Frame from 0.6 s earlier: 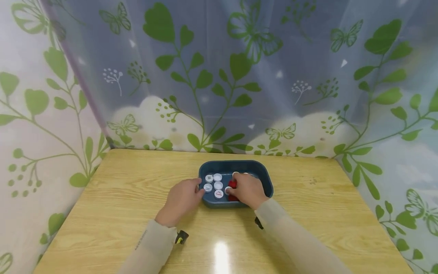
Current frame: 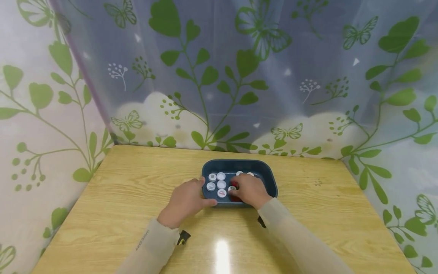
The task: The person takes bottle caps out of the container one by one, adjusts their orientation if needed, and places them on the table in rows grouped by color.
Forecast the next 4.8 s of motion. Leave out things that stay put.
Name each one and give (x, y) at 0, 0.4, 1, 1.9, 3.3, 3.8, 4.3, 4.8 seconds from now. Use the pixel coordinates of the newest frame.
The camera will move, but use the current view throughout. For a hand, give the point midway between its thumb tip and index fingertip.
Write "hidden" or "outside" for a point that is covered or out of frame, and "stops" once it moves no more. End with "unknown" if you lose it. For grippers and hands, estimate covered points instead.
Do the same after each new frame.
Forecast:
white bottle cap with blue print: (232, 190) (234, 185) (234, 184) (214, 249) (202, 231) stops
right hand: (229, 186) (230, 184) (231, 183) (211, 245) (200, 226) (201, 229) (201, 227) (225, 182)

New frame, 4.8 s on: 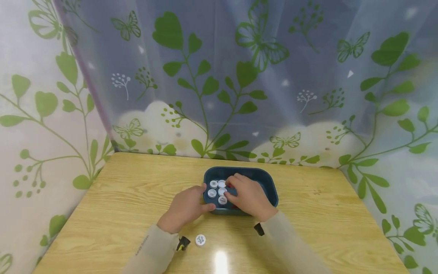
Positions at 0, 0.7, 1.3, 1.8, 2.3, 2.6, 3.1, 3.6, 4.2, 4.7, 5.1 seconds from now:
white bottle cap with pink print: (222, 200) (222, 200) (222, 198) (219, 190) (223, 202) (224, 206) (220, 227) (216, 237) stops
right hand: (224, 189) (223, 197) (223, 196) (219, 189) (224, 198) (225, 203) (220, 225) (216, 234) stops

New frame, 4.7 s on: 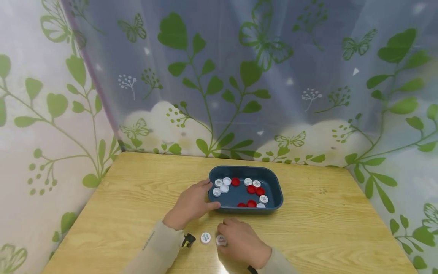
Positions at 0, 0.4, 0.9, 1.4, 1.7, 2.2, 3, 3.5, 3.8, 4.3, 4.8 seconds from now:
white bottle cap with green print: (216, 192) (216, 192) (216, 192) (216, 192) (216, 192) (216, 194) (237, 194) (236, 199) (238, 201) (244, 192) (254, 217)
right hand: (220, 237) (220, 235) (222, 226) (234, 183) (226, 185) (222, 194) (235, 188) (236, 194) (238, 196) (244, 192) (247, 212)

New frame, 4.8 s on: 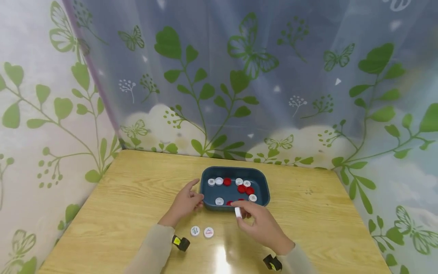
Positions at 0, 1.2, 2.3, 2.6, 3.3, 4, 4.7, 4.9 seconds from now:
white bottle cap with green print: (238, 213) (229, 233) stops
white bottle cap with gray mark: (219, 202) (219, 202) (219, 202) (219, 202) (219, 202) (219, 205) (231, 183) (244, 188)
right hand: (233, 208) (227, 230) (225, 231) (225, 231) (225, 195) (220, 201) (232, 184) (241, 189)

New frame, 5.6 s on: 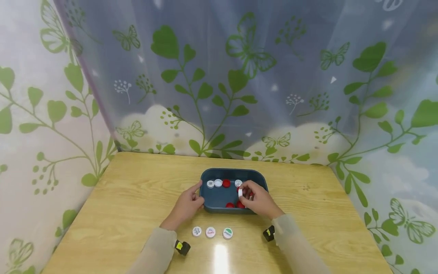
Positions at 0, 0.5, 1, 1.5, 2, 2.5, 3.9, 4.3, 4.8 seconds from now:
white bottle cap with gray mark: (240, 193) (242, 193) (242, 194) (244, 193) (249, 239) (243, 234) stops
right hand: (238, 192) (239, 190) (239, 193) (238, 192) (243, 234) (237, 230) (247, 205) (252, 196) (250, 197)

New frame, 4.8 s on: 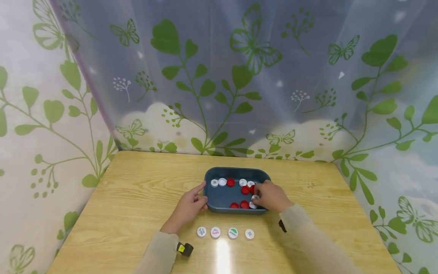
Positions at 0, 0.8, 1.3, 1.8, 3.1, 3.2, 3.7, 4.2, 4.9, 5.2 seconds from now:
white bottle cap with gray mark: (255, 198) (253, 196) (253, 196) (253, 193) (267, 233) stops
left hand: (207, 186) (207, 192) (208, 193) stops
right hand: (254, 196) (252, 194) (253, 193) (252, 190) (264, 230) (263, 230) (261, 231) (267, 217) (251, 201) (253, 202)

